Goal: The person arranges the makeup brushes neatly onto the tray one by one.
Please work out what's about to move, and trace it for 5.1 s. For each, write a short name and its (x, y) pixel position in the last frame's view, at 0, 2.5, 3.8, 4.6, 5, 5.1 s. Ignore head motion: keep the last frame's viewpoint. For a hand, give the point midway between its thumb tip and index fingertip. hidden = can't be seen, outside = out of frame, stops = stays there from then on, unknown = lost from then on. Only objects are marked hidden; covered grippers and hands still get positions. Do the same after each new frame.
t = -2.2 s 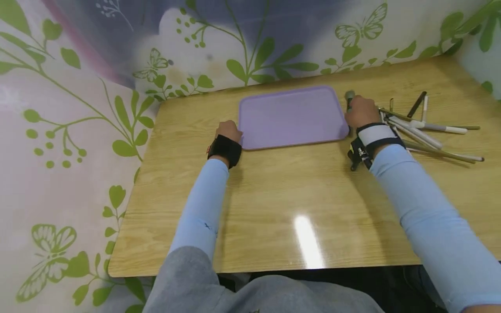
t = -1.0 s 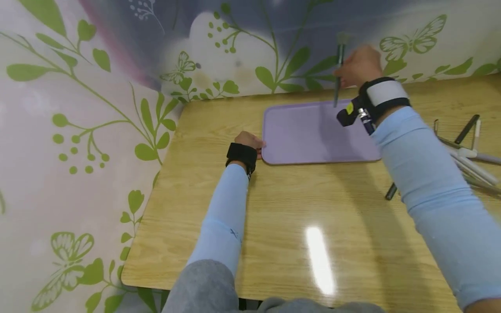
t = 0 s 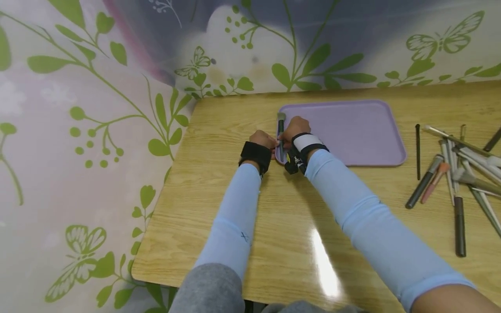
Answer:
thin gold makeup brush: (456, 142) (311, 127) (288, 141) stops
thin black makeup brush: (418, 152) (418, 152) hidden (415, 113) (326, 105) (310, 120)
right hand: (283, 136) (312, 128) (409, 129) (406, 118) (323, 102) (308, 115)

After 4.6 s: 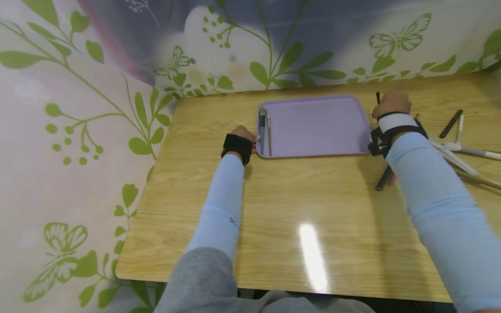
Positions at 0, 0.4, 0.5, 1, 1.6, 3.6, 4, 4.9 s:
thin black makeup brush: (379, 106) (300, 100) (287, 115) (272, 134) stops
thick black brush with silver ferrule: (385, 177) (385, 177) (385, 177) (385, 177) (385, 177) (328, 97) (276, 127) (272, 135)
right hand: (372, 111) (298, 97) (285, 111) (270, 131) (271, 130) (323, 94) (277, 120) (271, 129)

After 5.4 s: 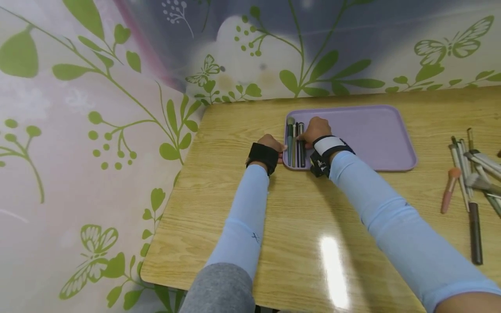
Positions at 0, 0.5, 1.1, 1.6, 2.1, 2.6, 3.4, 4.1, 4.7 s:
small pink makeup brush: (449, 190) (449, 190) (449, 190) (449, 190) (451, 175) (362, 115) (306, 141) (306, 148) (307, 149)
right hand: (299, 138) (299, 138) (377, 109) (465, 198) (444, 186) (359, 125) (307, 142) (307, 148) (352, 143)

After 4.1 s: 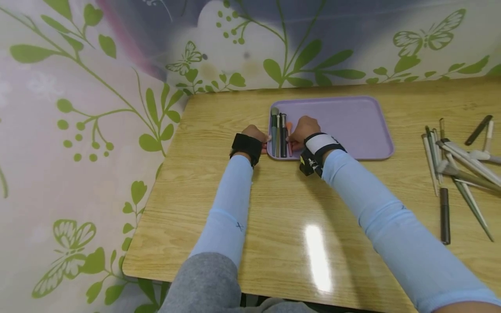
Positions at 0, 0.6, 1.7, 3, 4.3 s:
slim white brush with silver ferrule: (431, 164) (431, 164) (423, 154) (295, 130) (295, 135)
right hand: (291, 139) (334, 133) (420, 161) (293, 138) (399, 132)

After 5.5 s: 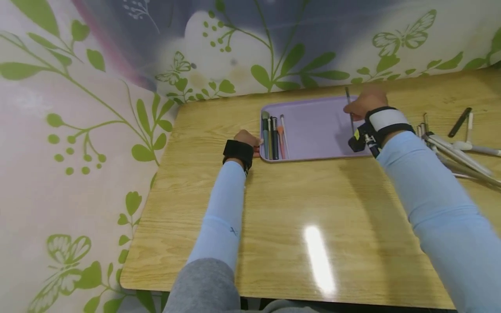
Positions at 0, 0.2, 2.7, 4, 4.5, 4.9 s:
thin dark green makeup brush: (351, 113) (303, 114) (287, 137) stops
right hand: (350, 117) (303, 116) unknown

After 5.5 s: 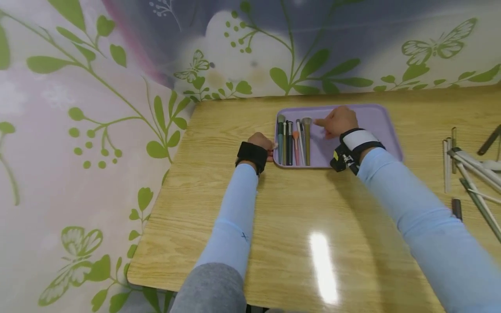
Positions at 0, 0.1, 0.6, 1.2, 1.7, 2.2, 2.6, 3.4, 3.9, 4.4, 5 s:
thin white makeup brush: (445, 166) (445, 166) (445, 166) (445, 158) (417, 140) (329, 127) (316, 136) (312, 142) stops
thin beige makeup brush: (449, 164) (449, 164) (449, 164) (449, 164) (449, 164) (449, 164) (449, 164) (448, 154) (446, 148) (404, 133) (319, 136)
right hand: (318, 127) (334, 119) (445, 144) (440, 161) (415, 150) (329, 136) (315, 142) (403, 140) (443, 155) (398, 145) (318, 142)

